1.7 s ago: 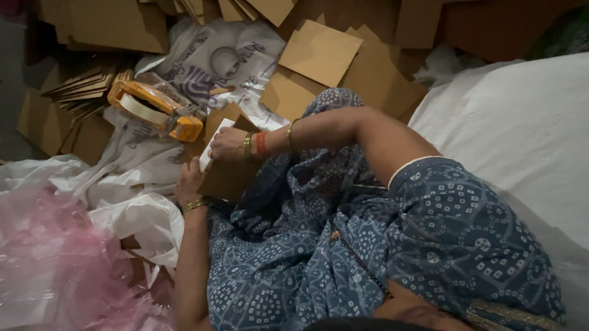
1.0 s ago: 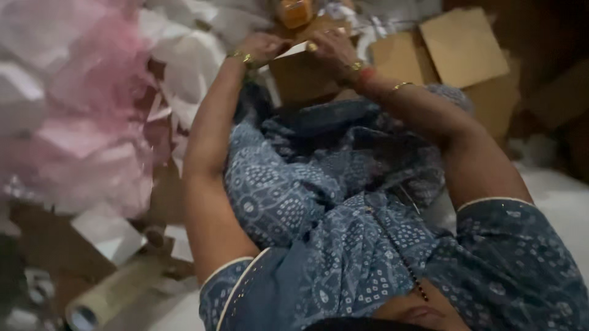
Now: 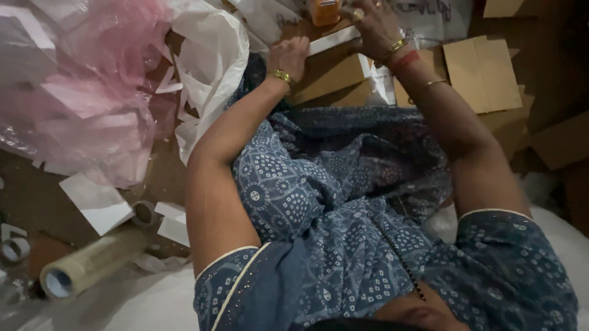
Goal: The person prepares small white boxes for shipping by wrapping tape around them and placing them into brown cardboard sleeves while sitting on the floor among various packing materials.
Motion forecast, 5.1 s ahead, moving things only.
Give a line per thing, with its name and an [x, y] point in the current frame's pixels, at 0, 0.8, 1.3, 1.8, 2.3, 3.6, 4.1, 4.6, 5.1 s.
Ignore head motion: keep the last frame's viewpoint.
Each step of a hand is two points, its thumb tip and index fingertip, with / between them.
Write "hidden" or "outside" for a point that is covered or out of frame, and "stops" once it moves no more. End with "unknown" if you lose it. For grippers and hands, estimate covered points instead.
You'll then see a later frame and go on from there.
flat white box sandwiched in brown cardboard: [329, 59] [318, 70] [317, 68] [315, 69] [313, 53] [315, 52] [319, 57] [316, 58] [314, 56]
left hand: [302, 53]/[304, 48] [278, 86]/[271, 56] [280, 76]/[280, 61] [253, 47]/[253, 40] [308, 46]/[313, 35] [308, 43]/[312, 30] [306, 51]/[312, 33] [302, 50]/[309, 35] [299, 49]/[307, 41]
right hand: [347, 47]/[342, 15] [346, 51]/[341, 32] [345, 54]/[337, 36] [343, 50]/[340, 37] [341, 38]/[342, 22] [336, 54]/[336, 58] [364, 33]/[360, 48] [339, 4]/[339, 9] [324, 5]/[326, 11]

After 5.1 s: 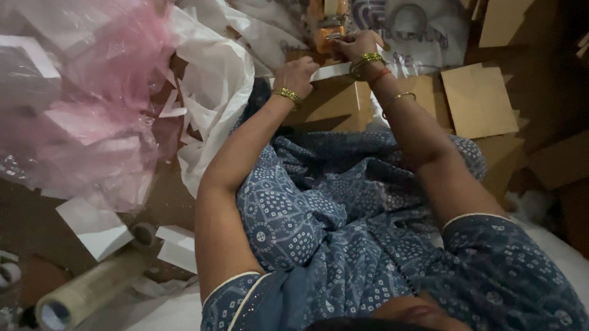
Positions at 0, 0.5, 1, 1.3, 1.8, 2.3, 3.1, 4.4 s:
flat white box sandwiched in brown cardboard: [320, 86] [323, 84] [328, 87] [323, 89] [319, 92] [327, 83] [343, 84] [347, 85]
left hand: [306, 80]/[314, 72] [307, 76]/[318, 68] [318, 82]/[329, 66] [317, 75]/[326, 64] [298, 83]/[300, 68] [295, 79]/[303, 59] [313, 72]/[312, 57] [303, 82]/[310, 65]
right hand: [330, 40]/[331, 45] [334, 46]/[340, 46] [344, 57]/[349, 52] [337, 76]/[340, 74] [352, 76]/[350, 75] [356, 77]/[358, 66] [327, 34]/[326, 38] [319, 100]/[321, 99]

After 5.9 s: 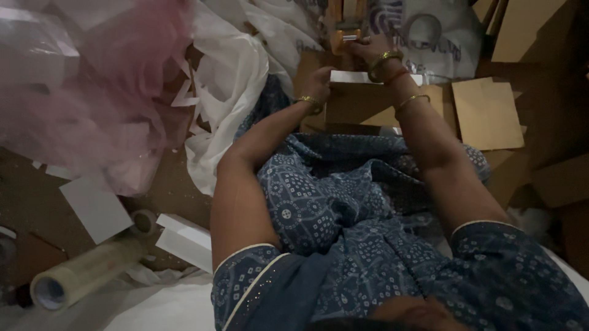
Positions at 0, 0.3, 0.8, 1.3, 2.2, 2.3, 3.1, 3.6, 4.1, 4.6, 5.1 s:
flat white box sandwiched in brown cardboard: [368, 92] [369, 93] [368, 93] [369, 93] [364, 80] [367, 73] [326, 77] [324, 78] [324, 76] [325, 81] [326, 81]
left hand: [329, 79]/[337, 71] [328, 81]/[335, 73] [329, 83]/[335, 75] [332, 82]/[337, 73] [346, 79]/[337, 65] [346, 78]/[338, 67] [331, 67]/[336, 55] [325, 61]/[334, 52] [325, 62]/[334, 53] [324, 64]/[334, 58] [331, 65]/[336, 57]
right hand: [345, 45]/[346, 49] [348, 45]/[346, 48] [351, 52]/[354, 53] [354, 54]/[360, 57] [386, 72]/[394, 63] [393, 65]/[399, 62] [378, 42]/[384, 43] [345, 20]/[351, 29] [350, 78]/[350, 82] [346, 86]/[346, 86] [359, 72]/[365, 68]

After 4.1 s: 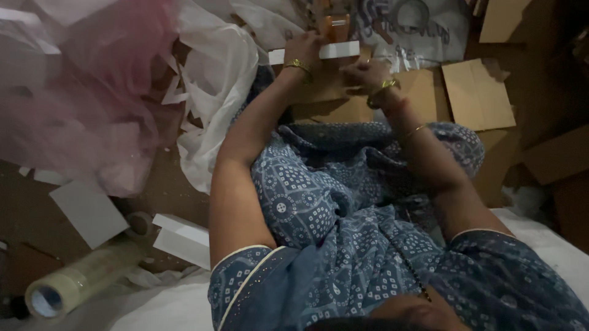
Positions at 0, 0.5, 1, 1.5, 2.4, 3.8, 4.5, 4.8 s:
flat white box sandwiched in brown cardboard: [318, 68] [319, 73] [320, 73] [320, 76] [323, 73] [354, 67] [363, 64] [363, 69]
left hand: [318, 53]/[327, 44] [317, 55]/[327, 48] [324, 56]/[329, 48] [319, 57]/[328, 50] [325, 63]/[328, 47] stops
right hand: [345, 69]/[345, 73] [341, 77]/[341, 77] [354, 62]/[360, 57] [341, 30]/[345, 33] [352, 34]/[354, 28] [337, 8]/[340, 15] [337, 68]/[334, 71] [332, 83]/[331, 83]

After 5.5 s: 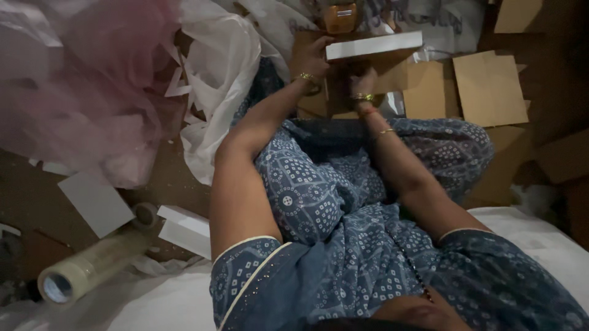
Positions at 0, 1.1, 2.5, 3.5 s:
flat white box sandwiched in brown cardboard: [373, 61] [374, 73] [396, 56] hidden
left hand: [341, 60]/[340, 39] [334, 61]/[341, 46] [320, 61]/[316, 54] [318, 61]/[329, 54]
right hand: [354, 64]/[363, 64] [341, 25]/[347, 24] [426, 73]/[436, 70] [415, 59]/[414, 40]

